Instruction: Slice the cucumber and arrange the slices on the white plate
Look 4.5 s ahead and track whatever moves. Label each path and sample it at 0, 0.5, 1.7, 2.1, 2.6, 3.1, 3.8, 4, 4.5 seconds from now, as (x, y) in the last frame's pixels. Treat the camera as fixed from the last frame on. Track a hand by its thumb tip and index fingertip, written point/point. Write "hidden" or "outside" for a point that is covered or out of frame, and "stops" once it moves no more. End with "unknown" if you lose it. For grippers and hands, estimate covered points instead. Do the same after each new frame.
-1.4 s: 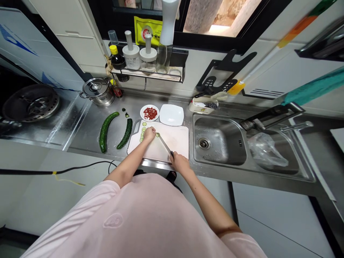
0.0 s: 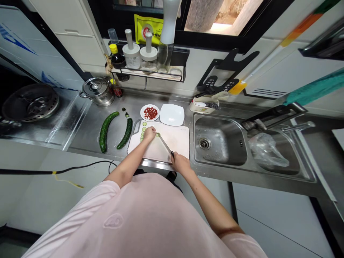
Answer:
black-handled kitchen knife: (167, 148) (167, 147) (167, 147) (167, 148) (169, 149) (169, 150) (177, 148) stops
round cucumber slice: (158, 135) (158, 135) (158, 135) (158, 135) (158, 135) (158, 135) (158, 134) (158, 134) (151, 141)
left hand: (156, 133)/(156, 132) (156, 133)/(156, 131) (156, 133)/(155, 132) (156, 133)/(155, 132) (156, 133)/(155, 131) (155, 133)/(155, 132) (157, 135)/(157, 133) (158, 134)/(158, 133) (150, 141)/(150, 139)
right hand: (172, 156)/(174, 157) (172, 156)/(174, 156) (172, 156)/(174, 157) (172, 157)/(174, 156) (174, 159)/(176, 160) (175, 161)/(177, 162) (180, 158)/(183, 159) stops

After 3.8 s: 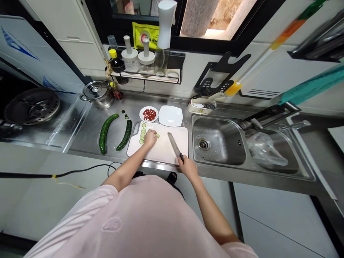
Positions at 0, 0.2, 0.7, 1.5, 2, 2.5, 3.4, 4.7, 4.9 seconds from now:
black-handled kitchen knife: (176, 148) (176, 147) (176, 147) (176, 147) (176, 147) (176, 147) (176, 147) (168, 152) (168, 151)
round cucumber slice: (157, 135) (157, 135) (150, 142) (141, 143) (142, 143) (142, 143) hidden hidden hidden
round cucumber slice: (144, 125) (144, 125) (144, 125) (144, 125) (144, 125) (144, 125) (156, 137) stops
left hand: (156, 136)/(157, 134) (158, 135)/(157, 134) (150, 142)/(149, 141) (140, 144)/(140, 143) (142, 133)/(142, 131) (144, 127)/(143, 125) (158, 135)/(158, 136) stops

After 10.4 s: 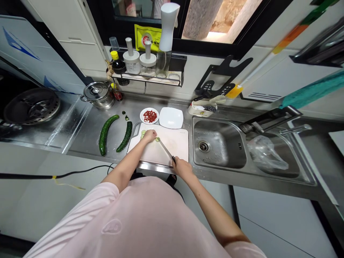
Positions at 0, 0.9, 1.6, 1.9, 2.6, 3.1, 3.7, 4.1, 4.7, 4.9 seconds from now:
black-handled kitchen knife: (168, 153) (168, 153) (170, 157) (170, 158) (176, 153) (179, 150) (185, 148) (185, 148) (184, 147) (185, 145)
round cucumber slice: (157, 140) (157, 139) (157, 139) (158, 140) (158, 140) (148, 147) (141, 147) stops
left hand: (156, 138)/(157, 136) (156, 138)/(157, 136) (155, 135)/(157, 135) (157, 139)/(158, 136) (158, 139)/(158, 139) (149, 148)/(147, 147) (139, 148)/(140, 147) (139, 147)/(140, 146) (154, 134)/(154, 132) (158, 130)/(156, 127)
right hand: (173, 162)/(175, 162) (174, 162)/(176, 163) (176, 166)/(178, 166) (176, 166)/(179, 167) (179, 164)/(182, 166) (181, 160)/(183, 161) (185, 154)/(186, 157) (186, 155)/(191, 154) (184, 152)/(191, 152) (186, 138)/(190, 136)

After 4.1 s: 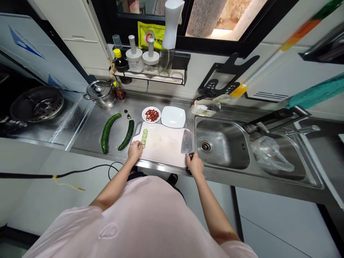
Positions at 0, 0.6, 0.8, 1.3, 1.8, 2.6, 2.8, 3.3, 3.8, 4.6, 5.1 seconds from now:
black-handled kitchen knife: (187, 147) (187, 146) (189, 139) stops
square white plate: (173, 117) (173, 117) (173, 117) (173, 116) (174, 117) (169, 132) (167, 137) (165, 137) (165, 138) stops
left hand: (141, 146)/(142, 145) (156, 133)/(156, 131) (160, 129)/(158, 126) (164, 125)/(162, 123) (164, 124)/(164, 124) (158, 141)/(155, 141) (155, 146)/(152, 147) (153, 148)/(150, 148) (152, 149)/(150, 149) (145, 147)/(143, 147) (144, 147)/(141, 147)
right hand: (188, 155)/(193, 154) (186, 151)/(193, 151) (188, 137)/(193, 135) (183, 126)/(184, 128) (184, 128)/(184, 128) (179, 144)/(182, 145) (176, 149)/(178, 150) (174, 152)/(176, 152) stops

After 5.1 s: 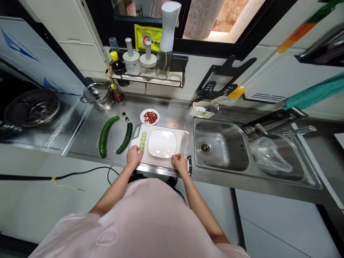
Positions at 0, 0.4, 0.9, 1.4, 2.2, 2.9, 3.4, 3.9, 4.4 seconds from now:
round cucumber slice: (141, 149) (142, 148) (145, 145) (157, 139) (161, 140) (162, 140) (161, 135) stops
left hand: (142, 150)/(139, 150) (142, 149)/(140, 150) (146, 146)/(143, 146) (158, 142)/(154, 140) (161, 143)/(158, 138) (161, 138)/(161, 134) (163, 137)/(159, 129) stops
right hand: (174, 155)/(175, 156) (176, 154)/(177, 155) (177, 152)/(178, 153) (170, 141)/(170, 139) (163, 140)/(163, 141) stops

